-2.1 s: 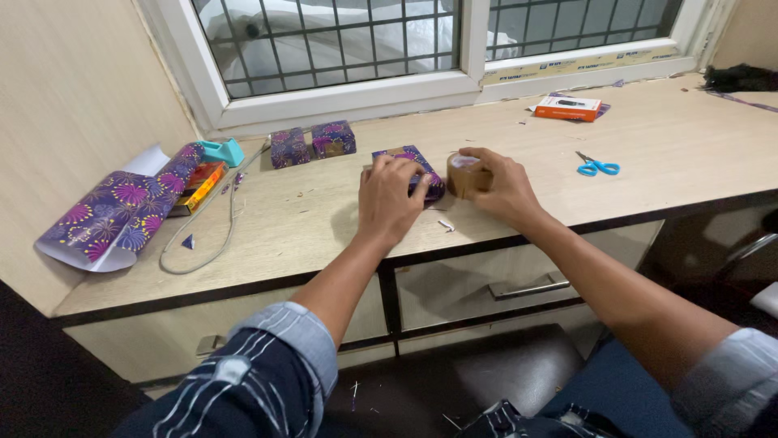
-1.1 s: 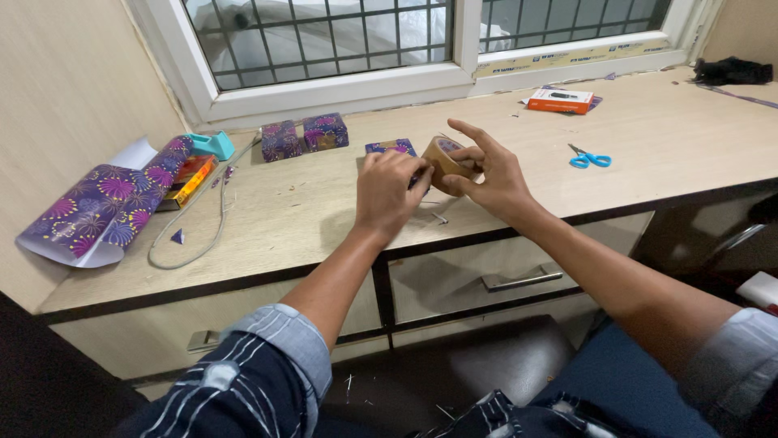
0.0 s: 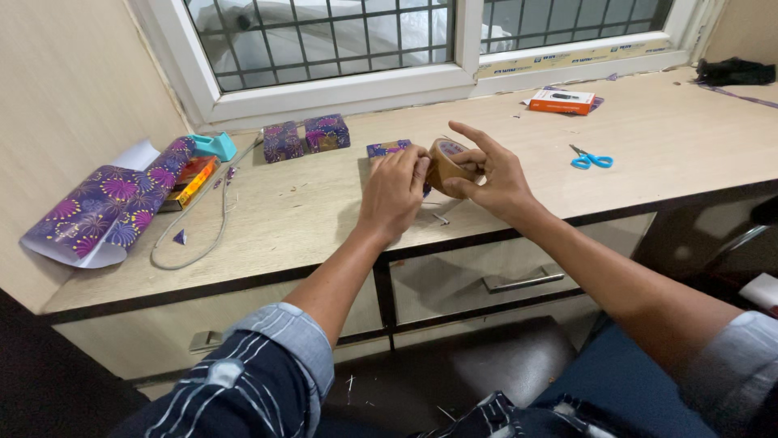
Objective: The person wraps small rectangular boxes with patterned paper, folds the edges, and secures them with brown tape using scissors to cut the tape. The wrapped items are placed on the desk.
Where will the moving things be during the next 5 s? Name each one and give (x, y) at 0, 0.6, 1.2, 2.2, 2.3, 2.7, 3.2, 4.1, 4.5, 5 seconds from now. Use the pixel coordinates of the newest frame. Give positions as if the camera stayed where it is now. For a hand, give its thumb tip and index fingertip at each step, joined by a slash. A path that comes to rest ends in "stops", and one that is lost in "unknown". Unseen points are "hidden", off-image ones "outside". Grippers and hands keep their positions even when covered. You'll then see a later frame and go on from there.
brown tape roll: (452, 167) (452, 165) (446, 165) (476, 170) (483, 168) (480, 170) (480, 164) stops
blue-handled scissors: (588, 158) (588, 158) (588, 158) (588, 158) (588, 158) (588, 158) (588, 158) (583, 168) (520, 155) (481, 190)
left hand: (427, 158)/(427, 165) (432, 165)/(430, 163) (416, 154)/(416, 168) (427, 153)/(424, 159) (428, 153)/(423, 165) (437, 146)/(442, 163) (426, 141)/(437, 156) (422, 139)/(431, 154) (420, 143)/(430, 158) (420, 145)/(431, 162)
right hand: (447, 187)/(454, 123) (445, 192)/(448, 126) (444, 192)/(443, 135) (481, 172)/(454, 146) (484, 164)/(456, 137) (463, 126)/(466, 146) (471, 123)/(467, 141) (586, 169)/(595, 178) (515, 161)/(500, 161) (490, 175)/(483, 202)

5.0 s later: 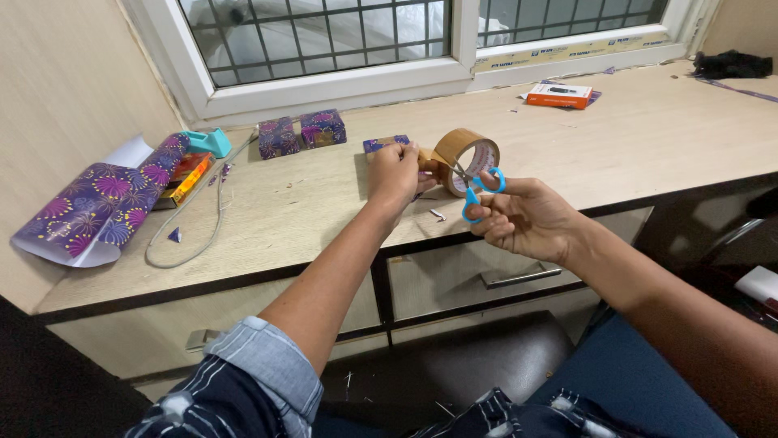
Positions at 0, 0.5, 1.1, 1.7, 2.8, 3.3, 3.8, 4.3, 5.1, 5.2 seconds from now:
brown tape roll: (467, 162) (470, 162) (474, 162) (516, 149) (516, 149) (550, 139) (545, 141) (539, 145) stops
blue-handled scissors: (475, 186) (468, 185) (466, 183) (473, 179) (582, 164) stops
cut piece of brown tape: hidden hidden hidden (429, 148) (425, 161) (427, 161) (428, 161) (427, 162) (409, 155) (410, 157)
left hand: (414, 141)/(426, 159) (413, 143)/(427, 162) (417, 144)/(434, 161) (413, 147)/(428, 161) (412, 157)/(421, 174) (413, 158)/(424, 174) (416, 157)/(423, 176) (415, 159)/(423, 178) (396, 153)/(401, 171) (397, 150)/(399, 168)
right hand: (485, 171)/(478, 198) (478, 185)/(474, 184) (481, 176)/(475, 181) (482, 174)/(471, 180) (589, 164)/(588, 164) (575, 165)/(589, 157) (571, 163)/(589, 152) (570, 164)/(590, 152) (428, 170)/(425, 167) (419, 182)/(420, 153)

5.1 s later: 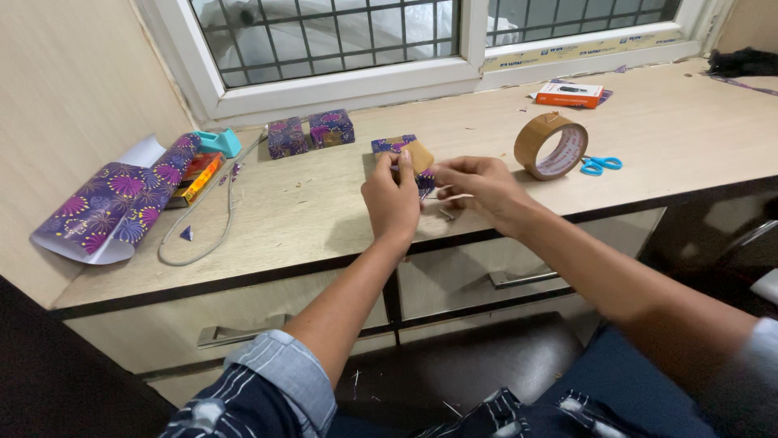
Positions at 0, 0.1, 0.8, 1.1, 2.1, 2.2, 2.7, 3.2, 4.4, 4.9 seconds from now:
purple firework-patterned wrapped box: (399, 156) (399, 156) (399, 156) (399, 156) (412, 158) (414, 151) (429, 153) (434, 159) (428, 157) (426, 156)
cut piece of brown tape: (419, 156) (420, 158) (412, 164) (431, 151) (447, 87) (446, 86) (423, 104) (441, 93) (423, 107) (418, 112)
left hand: (407, 153)/(412, 172) (408, 151)/(409, 169) (397, 159)/(407, 181) (365, 156)/(381, 176) (401, 174)/(402, 145) (403, 165)/(402, 141) (420, 167)/(417, 142) (433, 177)/(426, 157) (427, 190)/(425, 175) (430, 188)/(426, 180)
right hand: (439, 171)/(435, 167) (429, 182)/(431, 153) (430, 173)/(423, 167) (445, 153)/(443, 139) (438, 176)/(462, 91) (436, 173)/(461, 89) (433, 171)/(442, 104) (440, 169)/(460, 94) (444, 185)/(438, 107) (444, 185)/(432, 114)

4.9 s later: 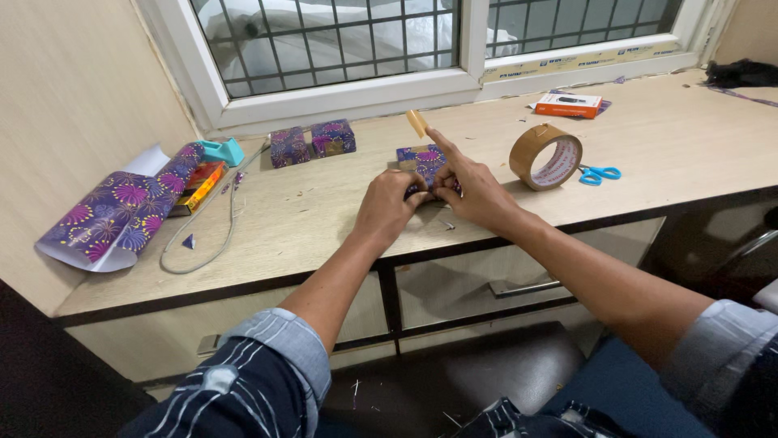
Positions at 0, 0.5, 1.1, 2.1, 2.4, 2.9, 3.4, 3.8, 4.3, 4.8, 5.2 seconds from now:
cut piece of brown tape: (417, 123) (426, 123) (436, 119) (448, 123) (443, 143) (452, 174) (441, 186) (432, 187) (430, 187) (432, 185) (435, 179)
right hand: (442, 193)/(430, 125) (445, 192)/(437, 124) (446, 190)/(447, 122) (444, 186)/(460, 126) (452, 167)/(451, 147) (459, 170)/(462, 162) (448, 181)/(443, 173) (433, 189)/(439, 176) (437, 189)/(438, 173) (437, 188)/(438, 173) (443, 203)/(443, 122)

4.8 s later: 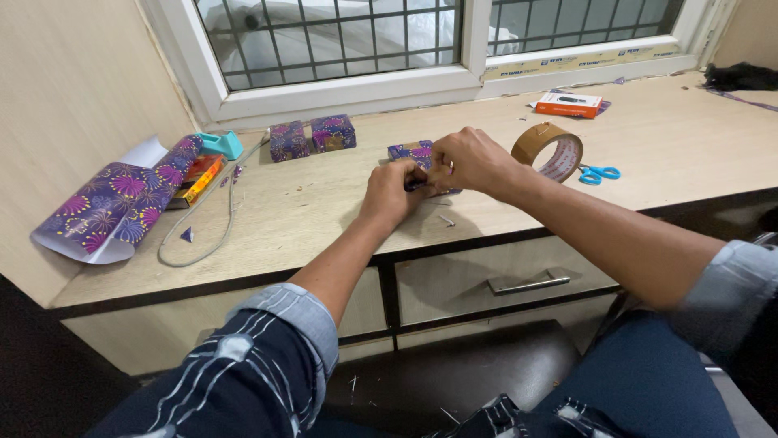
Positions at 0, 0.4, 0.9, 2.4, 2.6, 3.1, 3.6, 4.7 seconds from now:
right hand: (440, 183)/(441, 168) (446, 197)/(447, 116) (448, 192)/(454, 173) (442, 188)/(436, 183) (442, 189)/(437, 185) (442, 189)/(427, 182) (443, 188)/(429, 177) (440, 188)/(451, 174)

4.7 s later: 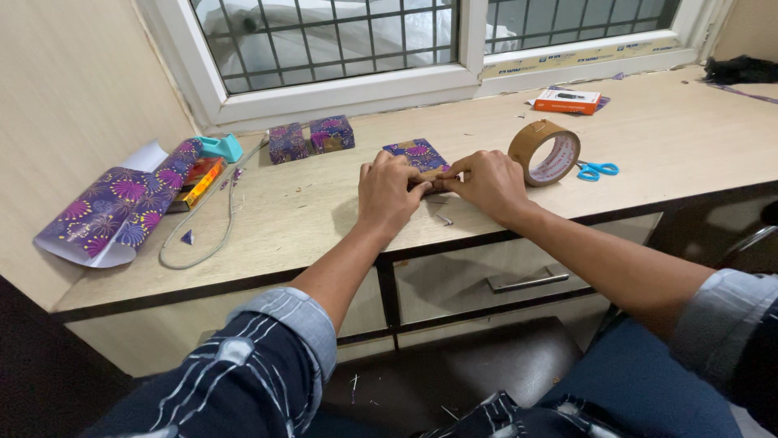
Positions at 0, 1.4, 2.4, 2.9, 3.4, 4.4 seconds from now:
purple firework-patterned wrapped box: (421, 162) (423, 166) (430, 141) (418, 157) stops
left hand: (429, 187)/(423, 185) (418, 190)/(402, 166) (393, 174)/(369, 132) (388, 147)/(388, 154) (388, 151)/(388, 160) (382, 149)/(381, 158)
right hand: (438, 186)/(448, 172) (443, 197)/(460, 157) (456, 164)/(463, 143) (468, 146)/(455, 159) (467, 145)/(458, 162) (466, 146)/(454, 157)

